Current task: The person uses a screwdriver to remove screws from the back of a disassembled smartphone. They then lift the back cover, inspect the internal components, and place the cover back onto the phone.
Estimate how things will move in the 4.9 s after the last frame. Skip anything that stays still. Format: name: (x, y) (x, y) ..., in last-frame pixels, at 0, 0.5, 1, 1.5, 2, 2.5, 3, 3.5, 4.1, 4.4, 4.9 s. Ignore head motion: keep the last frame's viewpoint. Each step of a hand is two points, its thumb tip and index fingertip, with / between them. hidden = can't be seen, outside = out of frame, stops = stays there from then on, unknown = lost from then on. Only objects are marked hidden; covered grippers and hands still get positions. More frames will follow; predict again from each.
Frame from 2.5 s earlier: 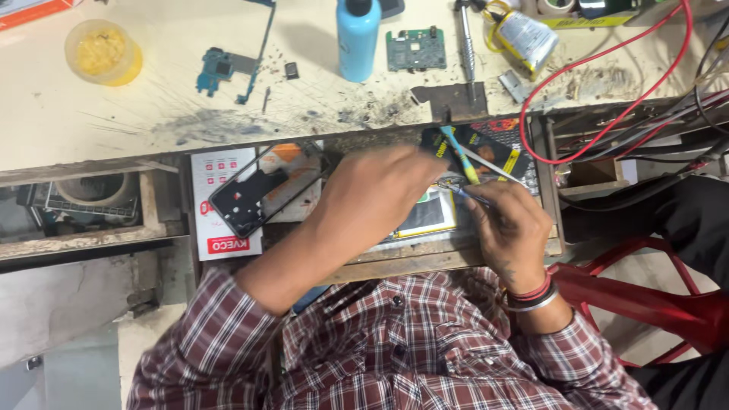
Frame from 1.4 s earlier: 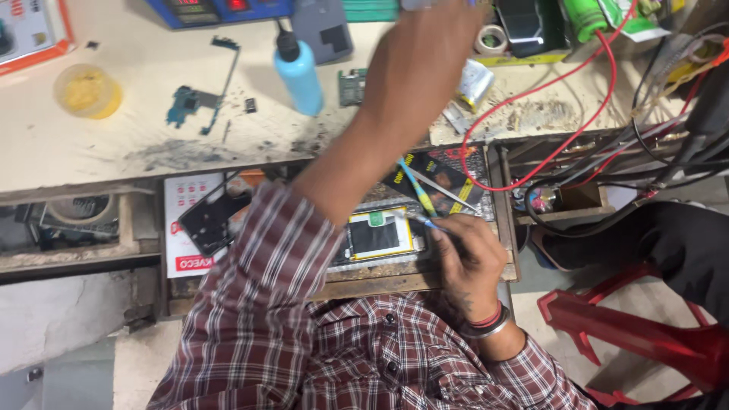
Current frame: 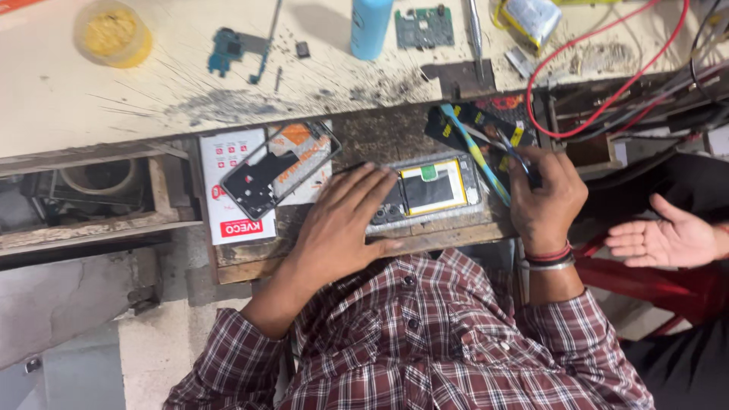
small blue screwdriver: (516, 156) (511, 143) (529, 123) (501, 124) (490, 112) (482, 114) hidden hidden hidden hidden (464, 86)
opened smartphone with exposed battery: (421, 191) (422, 184) (429, 170) (423, 154) (417, 146) (421, 145) (417, 144) (415, 137) (412, 133) (407, 129) (412, 120)
left hand: (400, 246)/(388, 173) (394, 231)/(375, 155) (397, 216)/(387, 147) (386, 200)/(381, 133) (383, 190)/(379, 126) (386, 189)/(384, 124) (380, 182)/(380, 120) (382, 173)/(380, 112) (380, 171)/(378, 110) (389, 166)/(386, 106) (441, 121)/(442, 83)
right hand: (514, 158)/(522, 150) (514, 154)/(521, 149) (542, 142)/(543, 128) (527, 131)/(512, 112) (518, 119)/(503, 105) (519, 119)/(519, 117) (502, 109)/(509, 102) (495, 111)/(505, 102) (499, 102)/(497, 94) (492, 102)/(481, 90) (496, 90)/(481, 79)

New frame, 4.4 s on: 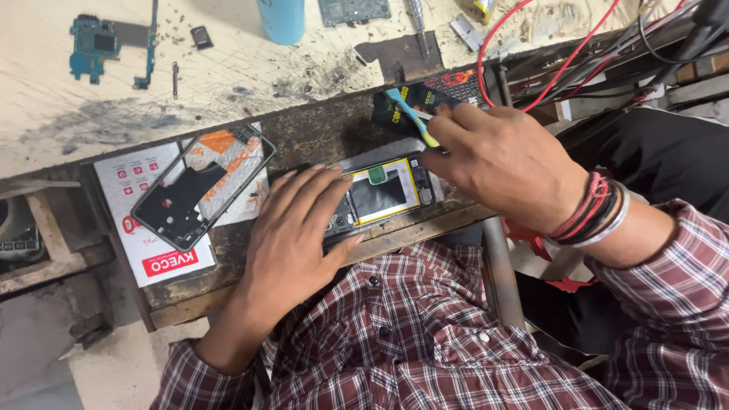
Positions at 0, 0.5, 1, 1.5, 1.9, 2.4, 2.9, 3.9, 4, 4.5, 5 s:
small blue screwdriver: hidden (428, 153) (432, 152) hidden hidden hidden hidden (408, 146) (417, 146) (452, 149) (442, 162)
left hand: (358, 238)/(344, 177) (408, 188)/(402, 148) (378, 181)/(379, 178) (371, 184)/(370, 178) (374, 182)/(373, 179) (371, 179)/(369, 178) (372, 180)/(370, 179) (379, 169)/(375, 166) (381, 166)/(378, 160) (394, 161)/(391, 151) (390, 180)/(392, 179)
right hand: (459, 163)/(446, 151) (463, 156)/(446, 146) (446, 156)/(448, 145) (444, 154)/(442, 149) (440, 146)/(452, 145) (439, 156)/(444, 153) (439, 159)/(441, 156) (455, 154)/(427, 146) (459, 150)/(433, 139) (453, 161)/(450, 144) (467, 165)/(457, 158)

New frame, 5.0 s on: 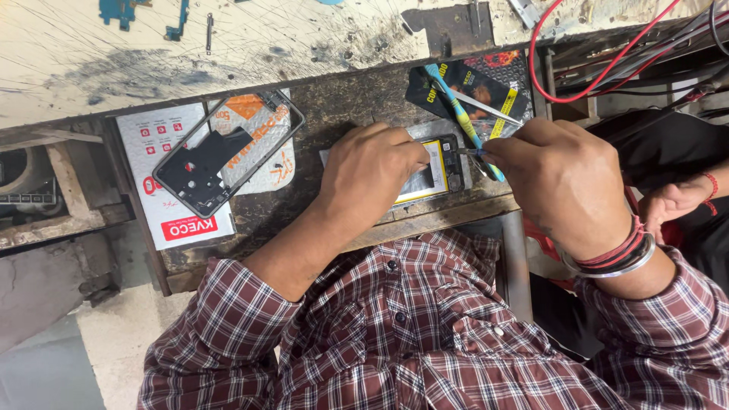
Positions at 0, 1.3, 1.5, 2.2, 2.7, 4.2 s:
small blue screwdriver: (473, 151) (463, 150) (456, 151) (463, 152) (457, 155) (455, 151)
right hand: (498, 157)/(489, 149) (499, 156)/(501, 147) (493, 168)/(493, 161) (502, 160)/(508, 155) (496, 171)/(494, 166) (495, 172)/(490, 158)

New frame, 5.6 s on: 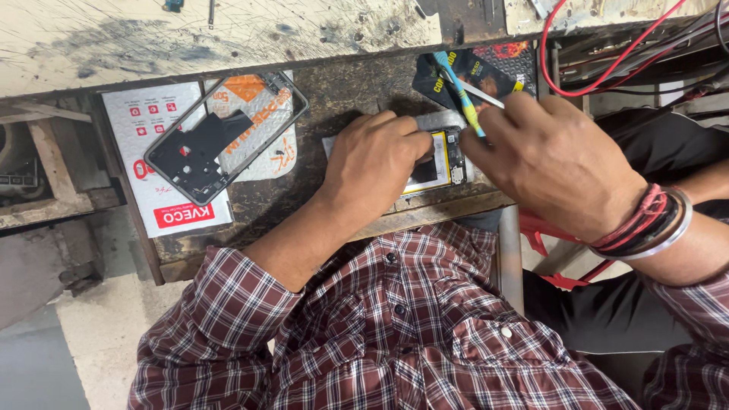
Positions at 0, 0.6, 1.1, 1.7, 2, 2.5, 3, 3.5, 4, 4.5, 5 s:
small blue screwdriver: (458, 141) (469, 142) (502, 145) (481, 150) (485, 150) (484, 139) (485, 136) (472, 132) (484, 140) (470, 136) (480, 175)
left hand: (412, 152)/(416, 156) (413, 153)/(419, 154) (422, 154)/(425, 154) stops
right hand: (504, 156)/(487, 137) (511, 161)/(494, 152) (493, 154)/(504, 135) (461, 151)/(475, 136) (462, 151)/(472, 136) (463, 149)/(480, 135) (469, 151)/(480, 134) (466, 146)/(480, 132) (470, 154)/(483, 133) (466, 151)/(477, 135) (473, 191)/(481, 180)

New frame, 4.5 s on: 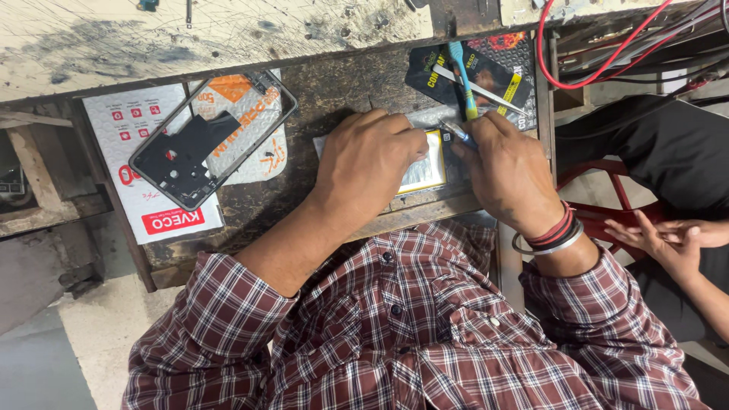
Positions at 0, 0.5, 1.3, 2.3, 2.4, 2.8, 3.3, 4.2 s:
small blue screwdriver: (461, 134) (472, 174) (488, 176) (473, 173) (476, 170) stops
right hand: (457, 149)/(468, 133) (465, 190)/(473, 179) (515, 188)/(503, 170) (513, 189)/(506, 178) (513, 187)/(517, 182) (511, 187)/(510, 179) (519, 188)/(510, 178) (530, 186)/(497, 161)

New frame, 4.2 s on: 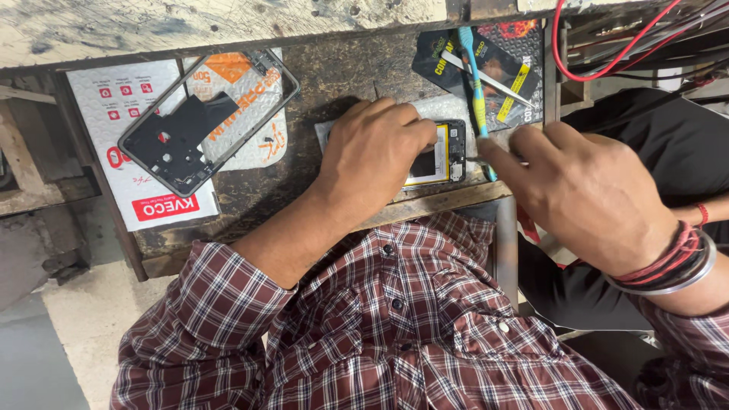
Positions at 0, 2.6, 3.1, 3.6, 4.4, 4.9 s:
small blue screwdriver: (478, 161) (559, 134) (567, 153) (512, 158) (477, 174) hidden
right hand: (528, 177)/(496, 150) (565, 143)/(578, 129) (556, 159)/(568, 142) (537, 173)/(534, 155) (502, 190)/(485, 166) (492, 201)/(494, 195)

